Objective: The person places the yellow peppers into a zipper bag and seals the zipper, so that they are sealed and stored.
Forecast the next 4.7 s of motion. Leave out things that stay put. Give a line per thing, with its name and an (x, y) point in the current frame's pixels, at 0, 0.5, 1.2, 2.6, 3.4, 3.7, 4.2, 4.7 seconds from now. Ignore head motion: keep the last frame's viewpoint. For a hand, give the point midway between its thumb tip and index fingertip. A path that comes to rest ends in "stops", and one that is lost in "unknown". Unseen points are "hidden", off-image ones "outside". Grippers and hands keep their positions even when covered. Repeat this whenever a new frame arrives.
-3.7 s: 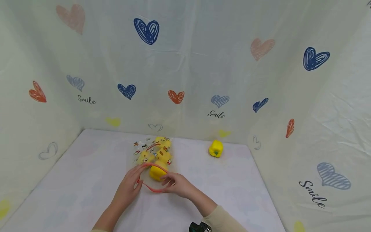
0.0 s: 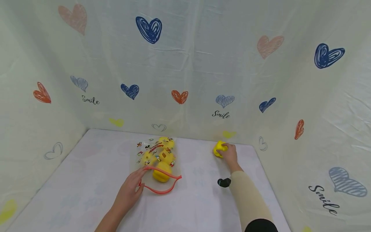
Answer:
yellow bell pepper: (220, 150) (219, 149) (216, 149) (199, 156) (189, 163) (185, 167) (176, 176) (167, 186)
right hand: (219, 150) (219, 148) (216, 148) (200, 157) (191, 165) (187, 169) (178, 177) (169, 187)

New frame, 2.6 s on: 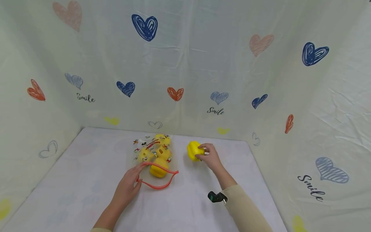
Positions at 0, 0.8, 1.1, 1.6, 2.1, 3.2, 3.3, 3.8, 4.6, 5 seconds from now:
yellow bell pepper: (195, 151) (186, 158) (182, 161) (173, 170) (164, 180) (154, 185) (154, 185) (153, 178) (150, 177) (150, 176)
right hand: (196, 153) (187, 160) (183, 164) (175, 172) (166, 182) (155, 185) (155, 185) (153, 180) (147, 178) (145, 173)

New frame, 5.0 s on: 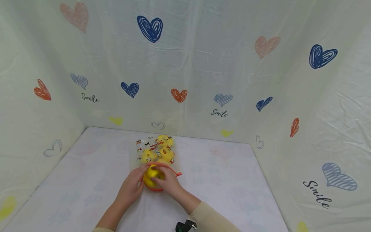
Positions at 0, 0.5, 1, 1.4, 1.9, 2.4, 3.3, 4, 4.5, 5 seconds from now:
yellow bell pepper: (152, 177) (151, 176) (151, 175) (151, 174) (151, 174) (149, 172) hidden (146, 168) stops
left hand: (144, 176) (143, 175) (143, 175) (143, 176) (143, 175) (141, 175) (141, 175) (142, 178) (141, 182) (139, 184)

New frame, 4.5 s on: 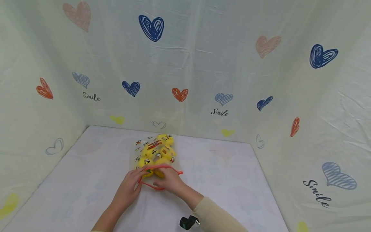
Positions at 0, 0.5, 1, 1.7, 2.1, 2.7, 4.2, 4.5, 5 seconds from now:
left hand: (142, 181) (140, 183) (134, 186) (130, 189) (129, 189) (127, 191) (132, 185) stops
right hand: (148, 178) (152, 186) (149, 187) (134, 184) (132, 185) (134, 188) (134, 185) stops

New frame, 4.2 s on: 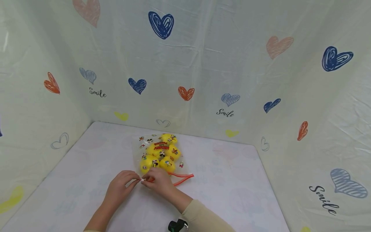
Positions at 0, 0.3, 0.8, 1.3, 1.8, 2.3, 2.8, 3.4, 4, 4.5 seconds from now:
left hand: (136, 183) (137, 182) (137, 181) (136, 180) (140, 181) (142, 182) stops
right hand: (138, 183) (138, 181) (139, 180) (144, 181) (145, 180) (149, 181) (154, 178) (161, 178) (168, 179) (173, 180)

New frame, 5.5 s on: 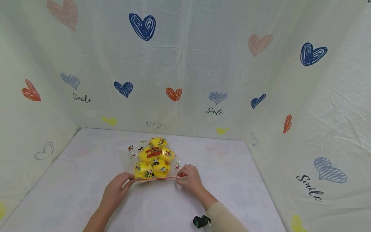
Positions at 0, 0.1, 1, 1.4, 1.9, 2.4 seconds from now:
left hand: (131, 183) (131, 183) (130, 184) (130, 183) (133, 183) (138, 189)
right hand: (175, 179) (176, 179) (182, 176) (185, 174) (186, 170) (188, 172)

